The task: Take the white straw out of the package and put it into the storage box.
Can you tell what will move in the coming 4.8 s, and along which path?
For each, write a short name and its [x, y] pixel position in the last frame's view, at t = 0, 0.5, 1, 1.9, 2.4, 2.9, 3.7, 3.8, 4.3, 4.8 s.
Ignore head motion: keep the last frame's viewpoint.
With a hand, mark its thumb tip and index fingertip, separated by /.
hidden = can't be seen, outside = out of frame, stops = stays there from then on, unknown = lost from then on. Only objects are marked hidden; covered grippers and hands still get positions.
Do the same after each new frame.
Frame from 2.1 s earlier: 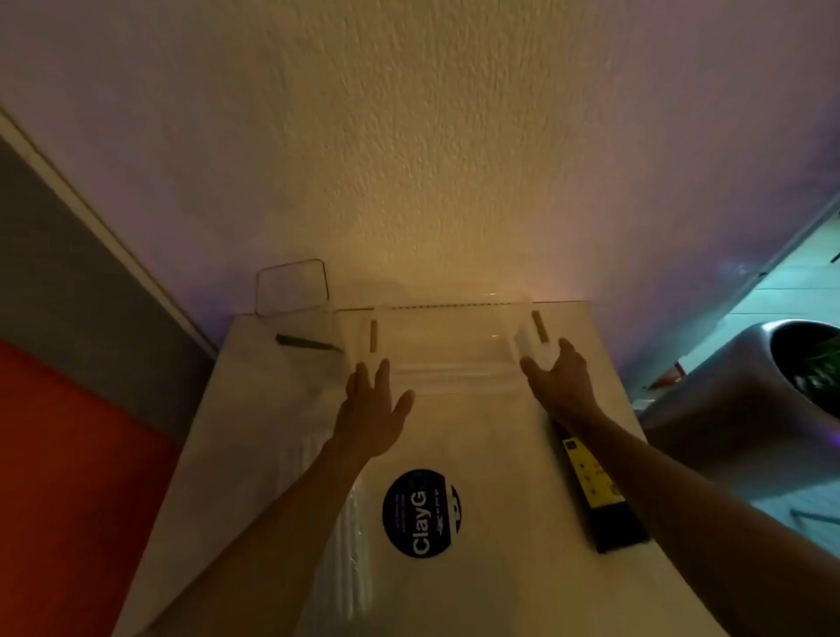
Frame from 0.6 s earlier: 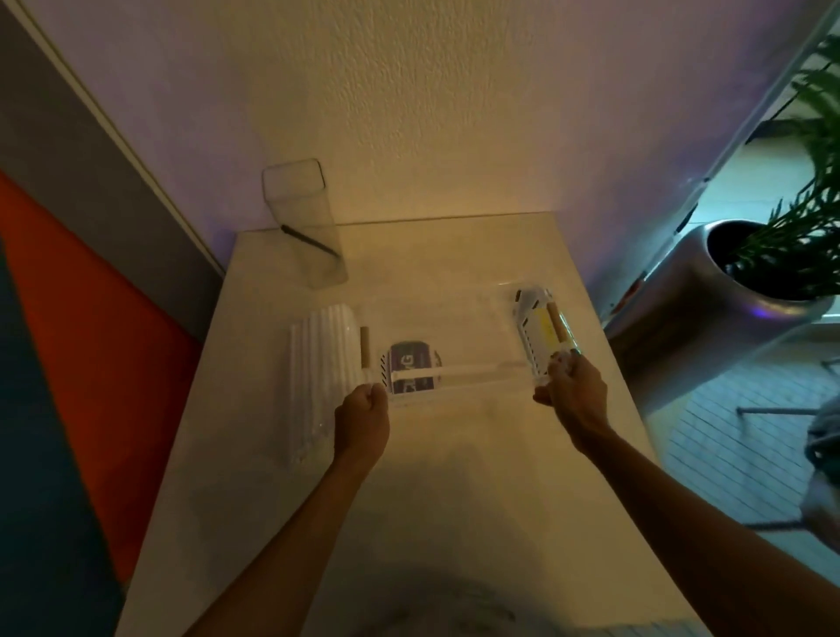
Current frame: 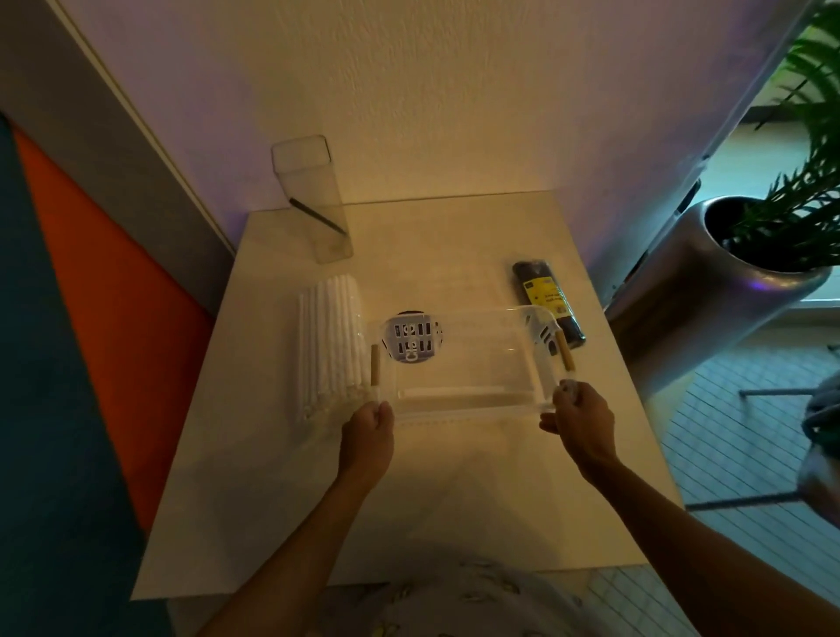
clear plastic package of white straws: [331, 347] [331, 347] [328, 334] [337, 354] [315, 376] [266, 446] [274, 471] [277, 468] [262, 453] [258, 423]
left hand: [381, 402]/[387, 422] [325, 372]/[329, 390] [350, 369]/[300, 359] [342, 401]/[290, 374] [289, 440]/[261, 399] [176, 496]/[185, 482] [195, 449]/[214, 480] [197, 444]/[209, 482] [201, 442]/[210, 485] [200, 438]/[180, 449]
right hand: [557, 390]/[556, 388] [528, 350]/[554, 331] [354, 282]/[361, 269] [320, 305]/[338, 294] [305, 316]/[310, 305] [312, 378]/[324, 406] [341, 419]/[350, 453] [346, 408]/[354, 448] [308, 434]/[328, 451] [333, 398]/[328, 406]

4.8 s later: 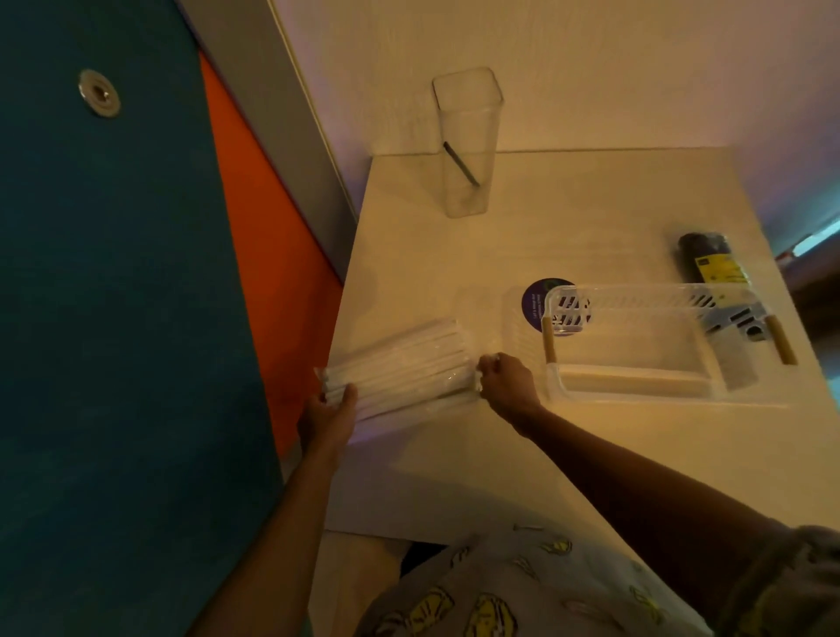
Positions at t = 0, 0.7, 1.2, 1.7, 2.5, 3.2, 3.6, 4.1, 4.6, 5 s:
bunch of white wrapped straws: hidden hidden hidden hidden hidden hidden [424, 362] [431, 364] [448, 360] [488, 304]
left hand: [352, 386]/[327, 393] [390, 400]/[386, 356] [381, 386]/[381, 371] [405, 410]/[392, 358] [401, 432]/[390, 346] [401, 426]/[381, 352] [400, 425]/[375, 352] [399, 424]/[376, 357] stops
right hand: [484, 364]/[477, 371] [500, 386]/[507, 376] [494, 367]/[485, 372] [484, 376]/[482, 387] [445, 376]/[467, 389] [431, 351]/[450, 358] [451, 328]/[467, 340] [458, 327]/[469, 339] [458, 328]/[473, 339] [495, 264]/[499, 269]

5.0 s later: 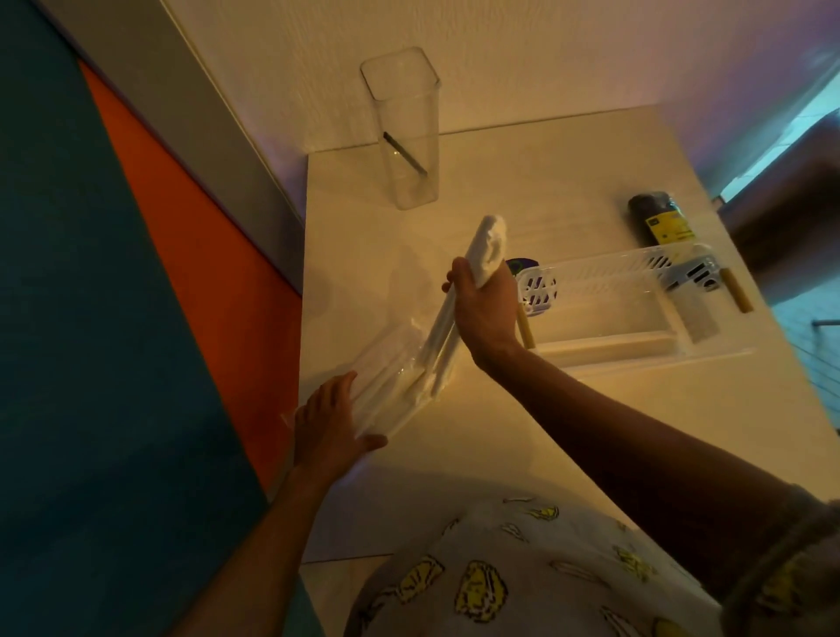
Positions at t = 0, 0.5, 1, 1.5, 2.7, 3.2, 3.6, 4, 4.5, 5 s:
clear plastic package of white straws: [369, 394] [386, 387] [399, 378] [403, 388] [404, 384] [391, 387] [390, 389] [391, 389] [394, 390] [400, 396]
bunch of white wrapped straws: [461, 302] [547, 192] [647, 292] [622, 302] [602, 330] stops
single white wrapped straw: hidden [486, 348] [486, 348] [486, 348] [486, 348] [473, 350] [480, 349] [482, 273] [602, 298] [591, 324]
left hand: [390, 440]/[353, 374] [398, 439]/[364, 366] [408, 435]/[377, 361] [411, 443]/[381, 367] [410, 443]/[379, 367] [400, 441]/[368, 365] [397, 439]/[367, 364] [397, 441]/[366, 365] [400, 445]/[368, 368] [408, 446]/[371, 372]
right hand: [461, 259]/[465, 264] [517, 187]/[524, 174] [589, 308]/[582, 292] [562, 332]/[547, 315] [558, 271]/[552, 265] [458, 369]/[482, 352] [458, 377]/[478, 357] [471, 324]/[471, 310] [636, 303]/[637, 301] [644, 331]/[636, 324]

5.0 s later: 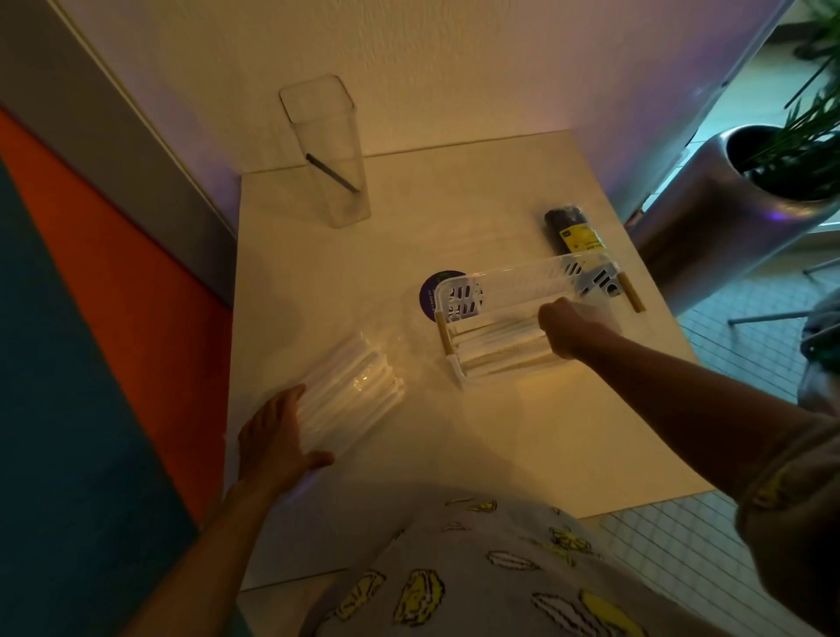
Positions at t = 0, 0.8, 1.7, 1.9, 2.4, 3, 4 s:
clear plastic package of white straws: [329, 410] [330, 411] [329, 411] [325, 414] [319, 424] stops
left hand: [338, 460]/[299, 388] [339, 465]/[301, 391] [340, 460]/[302, 389] [337, 464]/[294, 388] [327, 482]/[294, 405] [327, 481]/[288, 403] [323, 481]/[281, 406]
right hand: [556, 333]/[551, 327] [506, 344]/[491, 331] [390, 416]/[406, 423] [389, 404]/[398, 404] [352, 379]/[370, 372] [369, 371]/[376, 378] [366, 376]/[375, 380]

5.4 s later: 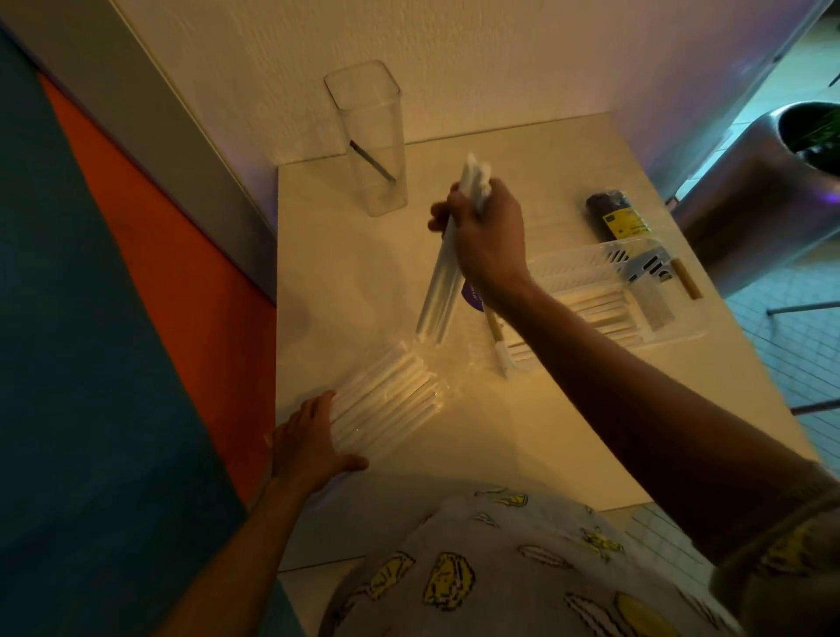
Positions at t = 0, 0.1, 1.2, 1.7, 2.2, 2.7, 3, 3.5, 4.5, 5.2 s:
bunch of white wrapped straws: [451, 252] [467, 205] [573, 323] [573, 315] [573, 315] [573, 315] [573, 315] hidden hidden hidden
right hand: [457, 194]/[456, 191] [466, 152]/[467, 147] [530, 343]/[518, 338] [480, 297]/[463, 292] [423, 377]/[431, 347] [417, 372]/[419, 360] [407, 371]/[423, 366] [429, 366]/[435, 366] stops

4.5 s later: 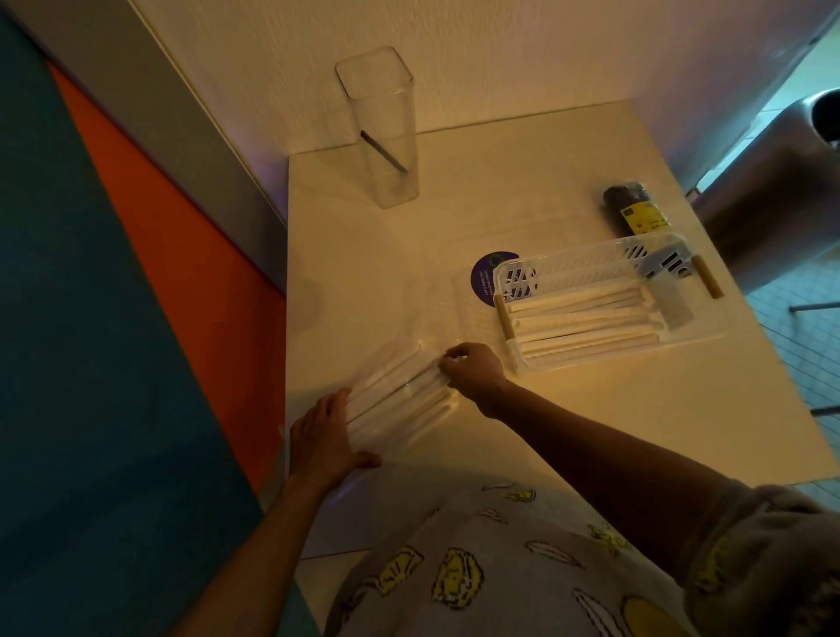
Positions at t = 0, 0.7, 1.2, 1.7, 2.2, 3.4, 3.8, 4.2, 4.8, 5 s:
bunch of white wrapped straws: hidden hidden [407, 389] [413, 382] [416, 368] [515, 235] [618, 249] [588, 321] [585, 325] [582, 329]
right hand: [437, 357]/[441, 356] [435, 357]/[447, 357] [429, 354]/[435, 352] [414, 343]/[429, 348] [423, 325]/[435, 335] [541, 173]/[542, 178] [657, 194]/[659, 200] [629, 288]/[636, 286] [637, 291]/[643, 297] [620, 288]/[665, 279]

